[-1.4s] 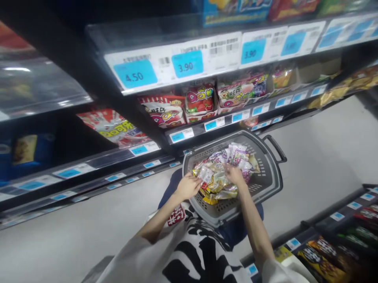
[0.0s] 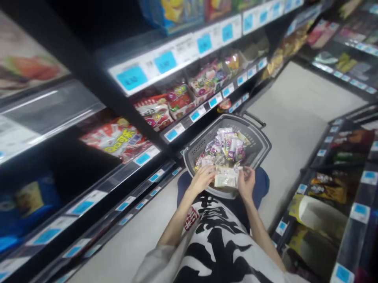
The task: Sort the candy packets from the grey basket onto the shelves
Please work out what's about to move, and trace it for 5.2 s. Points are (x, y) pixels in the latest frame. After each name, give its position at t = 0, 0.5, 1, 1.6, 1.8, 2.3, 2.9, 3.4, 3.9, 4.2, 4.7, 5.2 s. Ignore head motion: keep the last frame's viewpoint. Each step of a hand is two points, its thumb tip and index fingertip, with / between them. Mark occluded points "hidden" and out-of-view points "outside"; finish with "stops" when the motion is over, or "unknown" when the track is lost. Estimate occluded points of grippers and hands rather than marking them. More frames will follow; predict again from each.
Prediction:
left hand: (211, 178)/(218, 170) (212, 176)/(216, 174) (212, 175)/(209, 183) (212, 176)/(209, 182) (212, 176)/(208, 182) (212, 176)/(207, 182) (212, 175)/(208, 179) (210, 177)/(214, 179) (214, 183)/(218, 186) (213, 184)/(218, 185) (214, 182)/(217, 183) (211, 177)/(211, 177)
right hand: (240, 170)/(242, 167) (242, 172)/(237, 171) (234, 172)/(232, 177) (235, 172)/(233, 177) (235, 172)/(233, 177) (235, 172)/(233, 178) (235, 172)/(233, 177) (240, 172)/(232, 173) (236, 174)/(234, 170) (237, 174)/(234, 170) (239, 174)/(235, 171) (232, 176)/(235, 176)

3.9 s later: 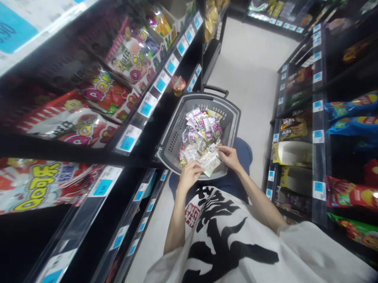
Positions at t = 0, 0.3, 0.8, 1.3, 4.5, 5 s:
left hand: (202, 170)/(206, 170) (202, 171)/(207, 169) (201, 169)/(205, 168) (196, 166)/(197, 165) (204, 163)/(201, 167) (199, 161)/(199, 162)
right hand: (219, 151)/(215, 148) (219, 151)/(215, 148) (221, 150)/(216, 149) (215, 156)/(218, 153) (280, 136)/(286, 132) (237, 104)/(238, 99)

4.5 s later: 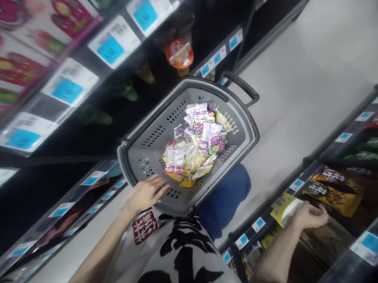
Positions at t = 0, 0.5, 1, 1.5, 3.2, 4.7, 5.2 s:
grey shopping basket: (189, 145) (191, 151) (198, 145) (198, 143) (208, 142) (187, 151) (187, 151)
left hand: (168, 187)/(167, 186) (164, 181)/(168, 179) (166, 176)/(167, 178) (170, 179)/(171, 180) (190, 160)/(190, 154) (145, 143)/(156, 143) (144, 144)/(155, 144)
right hand: (304, 197)/(319, 197) (259, 127)/(268, 119) (247, 119)/(256, 107) (246, 119)/(257, 106) (247, 118)/(259, 105) (163, 175)/(169, 162) (163, 177)/(169, 163)

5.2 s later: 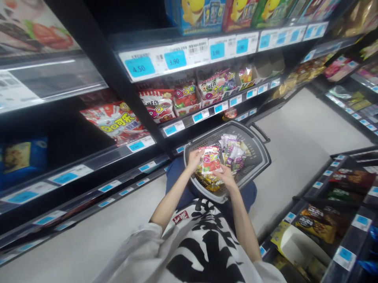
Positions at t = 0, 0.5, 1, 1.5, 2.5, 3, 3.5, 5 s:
red and white candy packet: (210, 160) (210, 160) (212, 160) (209, 161) (217, 155) (216, 157) (223, 140) (182, 99)
left hand: (205, 150)/(206, 153) (205, 150)/(206, 152) (207, 151)/(214, 152) (201, 148)/(212, 153) (210, 161)/(210, 150) (213, 164)/(214, 156) (196, 135)/(204, 127) (195, 119)/(194, 110)
right hand: (212, 172)/(213, 166) (212, 172)/(213, 167) (213, 172)/(210, 168) (210, 175)/(204, 173) (222, 166)/(228, 160) (211, 167)/(224, 155) (218, 145)/(228, 132) (187, 100)/(183, 105)

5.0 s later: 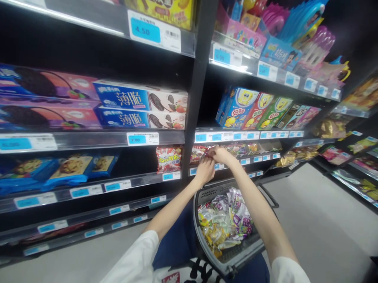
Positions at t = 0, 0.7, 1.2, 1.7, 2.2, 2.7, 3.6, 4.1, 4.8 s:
pale yellow candy packet: hidden hidden hidden hidden hidden hidden (232, 219) (231, 216) (225, 216)
left hand: (213, 168)/(214, 161) (214, 166)/(216, 160) (214, 164)/(212, 162) (213, 166)/(212, 160) (221, 217)/(222, 214) (225, 230)/(225, 225) (228, 214)/(232, 211) (223, 200)/(227, 206) (221, 201)/(221, 205)

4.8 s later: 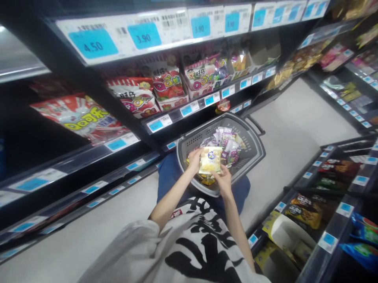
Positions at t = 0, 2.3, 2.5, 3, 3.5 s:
pale yellow candy packet: (210, 160) (190, 161) (206, 158) (210, 167) (241, 181)
left hand: (204, 148)/(205, 151) (187, 150)/(197, 152) (199, 146)/(200, 149) (207, 153)/(207, 155) (214, 167)/(216, 165)
right hand: (211, 171)/(218, 164) (222, 168)/(223, 165) (223, 166)/(221, 164) (216, 168)/(215, 166) (244, 191)/(242, 189)

